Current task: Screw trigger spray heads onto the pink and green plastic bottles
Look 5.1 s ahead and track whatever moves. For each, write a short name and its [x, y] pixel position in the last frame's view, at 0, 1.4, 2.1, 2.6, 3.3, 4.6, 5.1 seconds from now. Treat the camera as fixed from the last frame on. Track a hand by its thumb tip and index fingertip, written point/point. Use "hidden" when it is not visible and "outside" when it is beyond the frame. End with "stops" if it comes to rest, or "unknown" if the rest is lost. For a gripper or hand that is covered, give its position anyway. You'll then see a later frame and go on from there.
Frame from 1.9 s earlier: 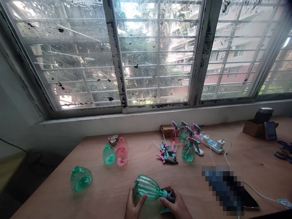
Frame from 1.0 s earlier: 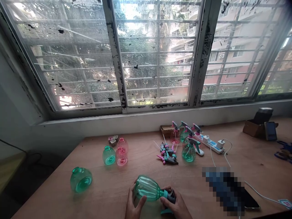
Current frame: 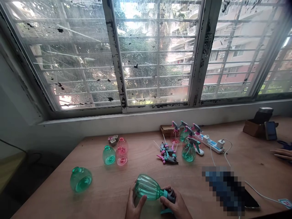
left hand: [143, 193]/[137, 181] [145, 196]/[138, 182] [145, 196]/[140, 182] [146, 197]/[140, 183] [145, 196]/[140, 183] [143, 194]/[139, 182] [142, 194]/[138, 190]

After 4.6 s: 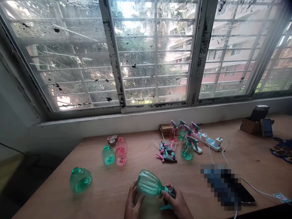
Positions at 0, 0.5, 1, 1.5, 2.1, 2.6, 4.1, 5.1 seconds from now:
green plastic bottle: [149, 183] [148, 186] [150, 185] [150, 185] [149, 183] [150, 181] [149, 186] [153, 201]
teal and grey trigger spray head: [170, 194] [170, 195] [171, 194] [171, 195] [170, 195] [170, 194] [172, 196] outside
left hand: [143, 193]/[138, 181] [141, 192]/[137, 189] [143, 193]/[138, 185] [144, 194]/[140, 184] [142, 193]/[137, 184] [142, 192]/[137, 180] [143, 194]/[141, 184] [144, 218]/[141, 195]
right hand: [163, 192]/[163, 193] [162, 193]/[163, 194] [163, 190]/[164, 194] [163, 190]/[164, 192] [163, 191]/[164, 192] [163, 191]/[164, 192] [163, 192]/[164, 192] [171, 199]/[170, 213]

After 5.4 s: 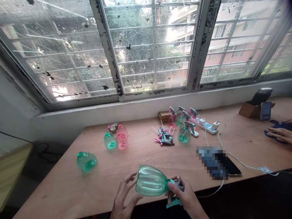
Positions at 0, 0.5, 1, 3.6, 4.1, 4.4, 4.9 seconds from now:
green plastic bottle: [151, 181] [149, 186] [147, 189] [193, 134] stops
teal and grey trigger spray head: [177, 190] [174, 205] [170, 198] [199, 125] stops
pink plastic bottle: [122, 141] [122, 141] [122, 141] [125, 139] [143, 164] [140, 164] [134, 164]
pink and grey trigger spray head: hidden hidden hidden [163, 141] [162, 141] [154, 149] [171, 175]
left hand: [140, 193]/[139, 180] [138, 197]/[138, 183] [138, 180]/[139, 172] [131, 139]/[123, 133] [149, 170]/[137, 159] [145, 168]/[135, 158] [134, 169]/[125, 160]
right hand: [169, 182]/[168, 184] [166, 184]/[166, 204] [165, 189]/[163, 194] unknown

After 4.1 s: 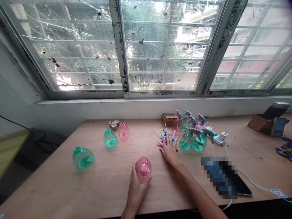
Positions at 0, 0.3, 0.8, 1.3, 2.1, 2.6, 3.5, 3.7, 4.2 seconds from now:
pink plastic bottle: [143, 168] [140, 169] [134, 167] [139, 166] [142, 167] [152, 170] [149, 171] [151, 171] [149, 175]
pink and grey trigger spray head: [165, 145] [157, 153] [175, 186] [171, 207] [176, 188] [167, 181] [170, 178] [172, 179] [170, 183]
left hand: [149, 176]/[137, 162] [146, 174]/[135, 161] [134, 173]/[125, 163] [136, 174]/[136, 161] [137, 176]/[139, 162] [150, 177]/[141, 161] [147, 176]/[137, 163] [149, 178]/[141, 163] [149, 177]/[140, 166]
right hand: [162, 147]/[162, 140] [153, 159]/[154, 155] [177, 194]/[173, 180] [165, 210]/[161, 191] [170, 182]/[168, 186] [160, 181]/[160, 166] [165, 177]/[164, 170] [166, 176]/[164, 172] [165, 180]/[161, 177]

